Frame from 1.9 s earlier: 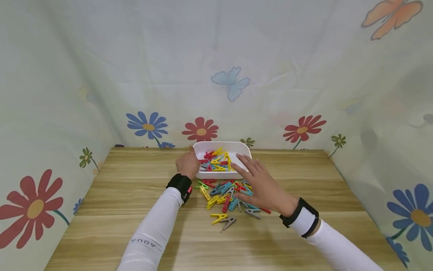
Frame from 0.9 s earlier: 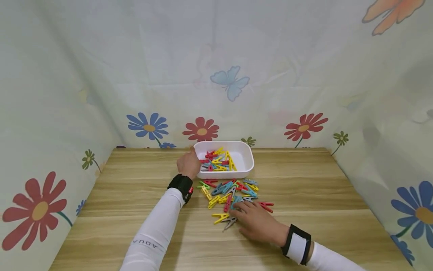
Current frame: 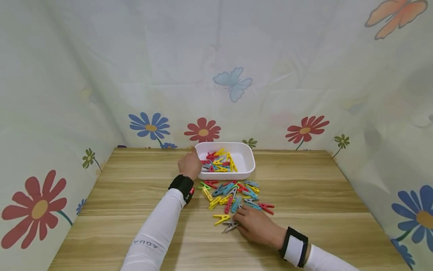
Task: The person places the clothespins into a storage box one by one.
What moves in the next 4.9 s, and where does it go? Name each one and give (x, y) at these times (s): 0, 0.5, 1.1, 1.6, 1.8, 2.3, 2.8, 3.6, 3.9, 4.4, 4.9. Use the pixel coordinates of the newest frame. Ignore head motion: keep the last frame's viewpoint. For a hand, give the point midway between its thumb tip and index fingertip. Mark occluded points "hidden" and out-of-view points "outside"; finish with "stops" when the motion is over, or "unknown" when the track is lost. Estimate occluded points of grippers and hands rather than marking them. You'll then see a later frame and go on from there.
gray clothespin: (231, 225) (236, 183) (230, 151) (231, 153) (231, 159) stops
right hand: (237, 221) (240, 187) (236, 154) (237, 156) (237, 160) (235, 153) (249, 163) (248, 217) (250, 218) (254, 221) (250, 212)

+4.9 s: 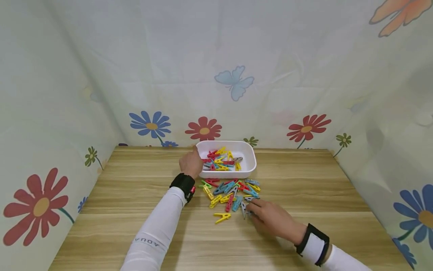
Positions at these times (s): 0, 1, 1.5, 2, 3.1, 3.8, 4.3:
gray clothespin: (250, 213) (226, 153) (227, 160) (241, 159) stops
blue clothespin: (256, 211) (256, 211) (256, 211) (256, 211) (256, 211) (257, 220) (255, 221)
right hand: (251, 211) (227, 152) (228, 159) (233, 154) (249, 210) (250, 219) (252, 217)

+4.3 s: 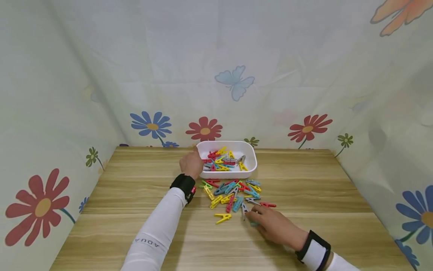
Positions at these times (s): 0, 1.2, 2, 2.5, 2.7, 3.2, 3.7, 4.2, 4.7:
blue clothespin: (254, 222) (235, 153) (227, 162) (230, 168) stops
red clothespin: (268, 205) (268, 205) (268, 205) (268, 205) (268, 205) (268, 205) (268, 205) (265, 202) (256, 177)
right hand: (251, 217) (232, 152) (227, 152) (235, 151) (242, 163) (259, 186) (265, 194) (266, 201) (258, 179)

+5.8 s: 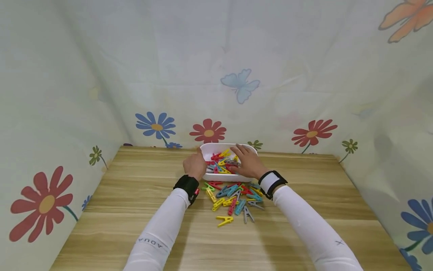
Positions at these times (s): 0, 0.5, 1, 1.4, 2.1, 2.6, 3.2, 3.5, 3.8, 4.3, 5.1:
blue clothespin: (254, 197) (254, 197) (254, 197) hidden hidden (258, 209) (258, 184) (252, 165) (245, 151) (234, 153) (233, 162)
right hand: (233, 157) (238, 163) (243, 188) (249, 202) (252, 207) (253, 210) (256, 184) (254, 168) (245, 151) (235, 151) (233, 150)

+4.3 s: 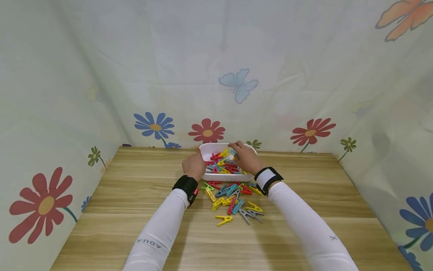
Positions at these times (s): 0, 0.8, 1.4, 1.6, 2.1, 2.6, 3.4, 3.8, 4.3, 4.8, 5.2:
blue clothespin: (233, 152) (232, 162) stops
yellow clothespin: (225, 220) (225, 220) (225, 220) (225, 220) (225, 220) (223, 221) (225, 216) (229, 174) (224, 163) stops
right hand: (234, 151) (231, 150) (236, 167) (234, 182) (230, 220) (228, 231) (231, 216) (232, 178) (228, 163) (228, 160) (235, 155)

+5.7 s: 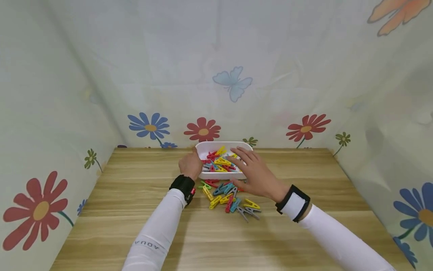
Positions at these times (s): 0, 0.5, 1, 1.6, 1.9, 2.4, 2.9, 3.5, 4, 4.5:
gray clothespin: (244, 212) hidden hidden (238, 211) (237, 215) (237, 208) (235, 201) (228, 165) (215, 156) (218, 156)
right hand: (232, 169) (229, 203) (237, 211) (241, 214) (240, 213) (240, 208) (238, 204) (230, 166) (218, 154) (219, 158)

